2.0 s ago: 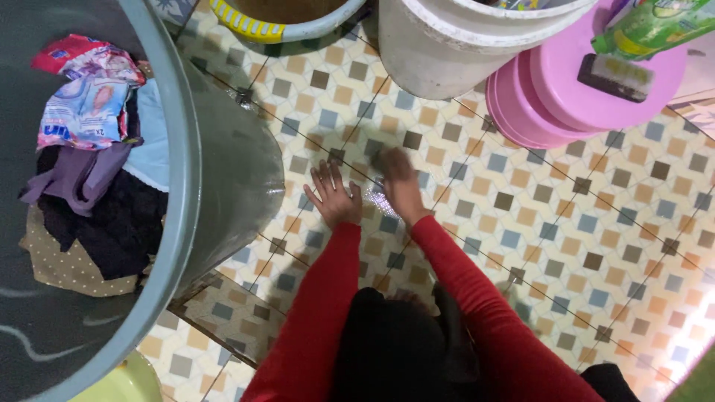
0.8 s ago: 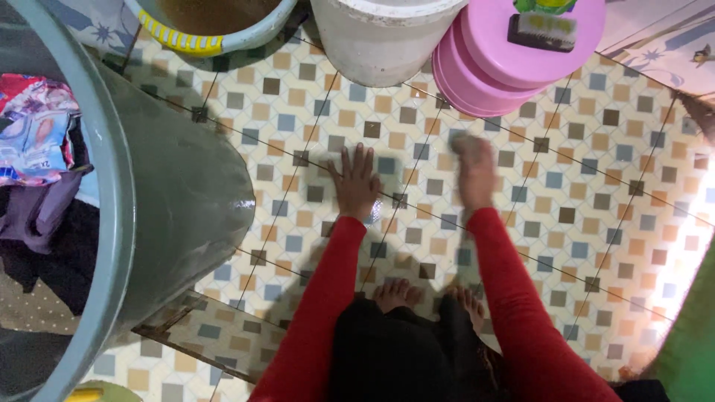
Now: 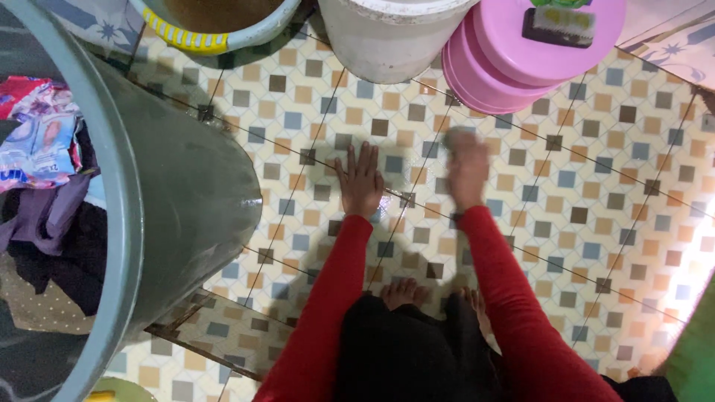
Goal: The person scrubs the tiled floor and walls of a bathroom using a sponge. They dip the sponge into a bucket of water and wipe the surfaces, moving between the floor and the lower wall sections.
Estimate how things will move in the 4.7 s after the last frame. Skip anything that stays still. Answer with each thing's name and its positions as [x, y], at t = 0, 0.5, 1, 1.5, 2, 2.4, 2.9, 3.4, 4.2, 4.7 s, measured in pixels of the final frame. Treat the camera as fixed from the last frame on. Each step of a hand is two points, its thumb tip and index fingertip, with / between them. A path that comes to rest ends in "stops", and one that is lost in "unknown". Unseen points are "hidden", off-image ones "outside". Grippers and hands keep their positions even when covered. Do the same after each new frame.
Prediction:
small grey-green sponge: [458, 140] [395, 166] [521, 143] [390, 162] [470, 137] [420, 136] [403, 176] [495, 141] [514, 150] [535, 148]
left hand: [376, 173]/[374, 146] [376, 171]/[374, 145] [375, 171]/[374, 144] [375, 172]/[372, 145] [374, 171]/[372, 144] [372, 172]/[368, 147] [374, 172]/[370, 145] [375, 168]/[373, 142] [466, 140]/[466, 134] [490, 177]/[484, 136]
right hand: [458, 157]/[457, 138] [405, 183]/[405, 159] [510, 154]/[531, 135] [404, 174]/[396, 152] [460, 152]/[475, 133] [425, 147]/[420, 128] [410, 194]/[407, 173] [497, 154]/[492, 131] [524, 170]/[519, 142] [542, 157]/[536, 141]

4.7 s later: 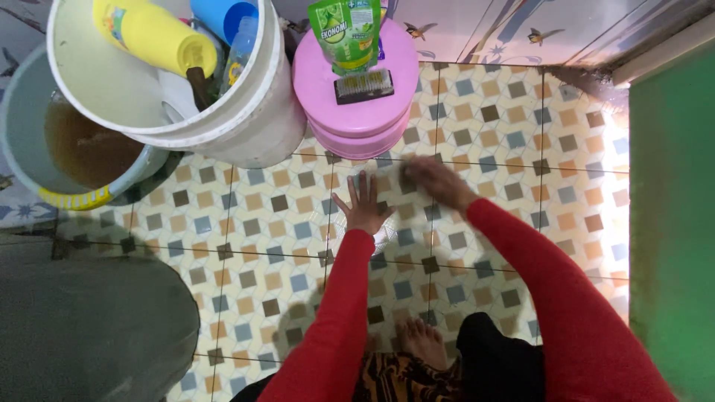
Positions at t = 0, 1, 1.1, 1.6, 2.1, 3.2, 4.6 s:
small grey-green sponge: [410, 172] [436, 96] [434, 96] [468, 173] [436, 187] [435, 168] [442, 77]
left hand: [394, 208]/[371, 175] [397, 213]/[373, 171] [398, 213]/[373, 172] [399, 218]/[375, 178] [399, 231]/[371, 181] [402, 236]/[377, 173] [406, 235]/[383, 169]
right hand: [420, 177]/[408, 166] [441, 112]/[432, 92] [436, 111]/[431, 92] [476, 188]/[467, 174] [440, 215]/[435, 189] [448, 184]/[438, 171] [436, 91]/[434, 73]

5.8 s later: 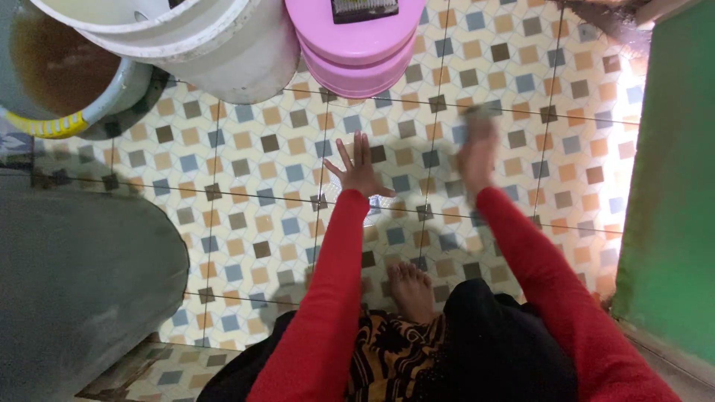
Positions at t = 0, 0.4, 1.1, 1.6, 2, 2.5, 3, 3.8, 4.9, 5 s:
small grey-green sponge: [477, 121] [422, 200] [398, 212] [457, 164] [389, 249] [439, 203] [509, 183] [413, 151] [299, 130] [288, 172]
left hand: [392, 199]/[361, 136] [383, 208]/[363, 137] [383, 210]/[363, 138] [386, 211]/[366, 138] [389, 208]/[367, 137] [388, 208]/[365, 137] [387, 208]/[364, 137] [332, 184]/[340, 143] [298, 202]/[287, 173] [293, 208]/[283, 178]
right hand: [472, 149]/[475, 120] [437, 215]/[427, 197] [412, 232]/[398, 221] [457, 190]/[451, 167] [398, 257]/[378, 252] [446, 222]/[433, 208] [516, 208]/[503, 188] [424, 162]/[408, 153] [310, 150]/[292, 137] [303, 182]/[288, 168]

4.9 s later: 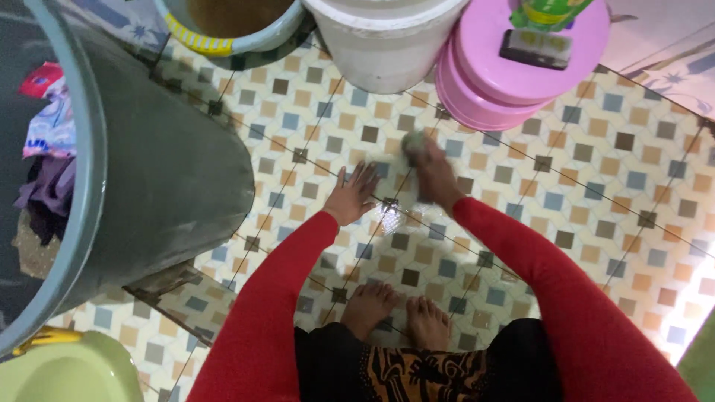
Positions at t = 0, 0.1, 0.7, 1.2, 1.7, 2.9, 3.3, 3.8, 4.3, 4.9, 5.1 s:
small grey-green sponge: [414, 145] [385, 176] [403, 135] [362, 186] [330, 225] [342, 103] [348, 236] [419, 161] [428, 185] [399, 242] [449, 185]
left hand: [374, 206]/[377, 176] [367, 209]/[372, 178] [330, 208]/[335, 187] [320, 211]/[324, 199] [312, 218]/[315, 201] [305, 223]/[316, 209] [316, 204]/[323, 194] [349, 196]/[358, 187] [368, 188]/[375, 182] [373, 186]/[383, 178] [377, 191]/[388, 177]
right hand: [413, 166]/[405, 148] [394, 193]/[387, 173] [406, 160]/[394, 136] [368, 196]/[361, 193] [348, 235]/[326, 232] [342, 127]/[336, 104] [371, 240]/[347, 240] [425, 180]/[413, 155] [440, 195]/[426, 186] [419, 250]/[398, 245] [456, 199]/[447, 193]

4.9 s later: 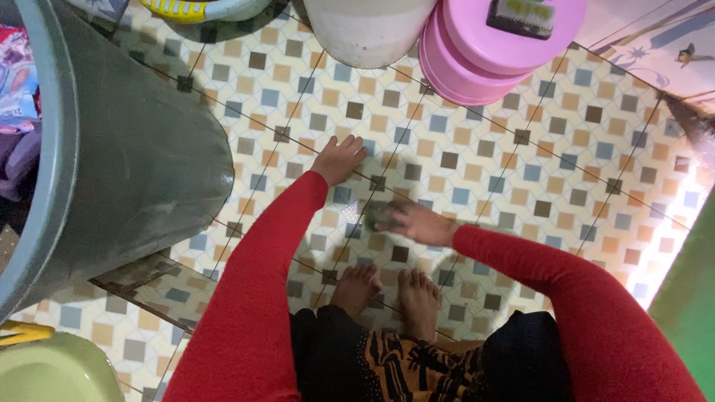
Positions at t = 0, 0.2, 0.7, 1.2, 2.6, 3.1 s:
small grey-green sponge: [379, 216] [429, 158] [414, 175] [487, 124] [395, 172] [400, 152]
left hand: [352, 160]/[361, 151] [356, 165]/[367, 151] [362, 165]/[371, 152] [363, 172]/[378, 154] [359, 180]/[382, 161] [354, 178]/[377, 160]
right hand: [399, 223]/[378, 219] [436, 171]/[427, 166] [424, 196]/[422, 176] [478, 141]/[476, 126] [404, 179]/[387, 171] [401, 165]/[395, 155]

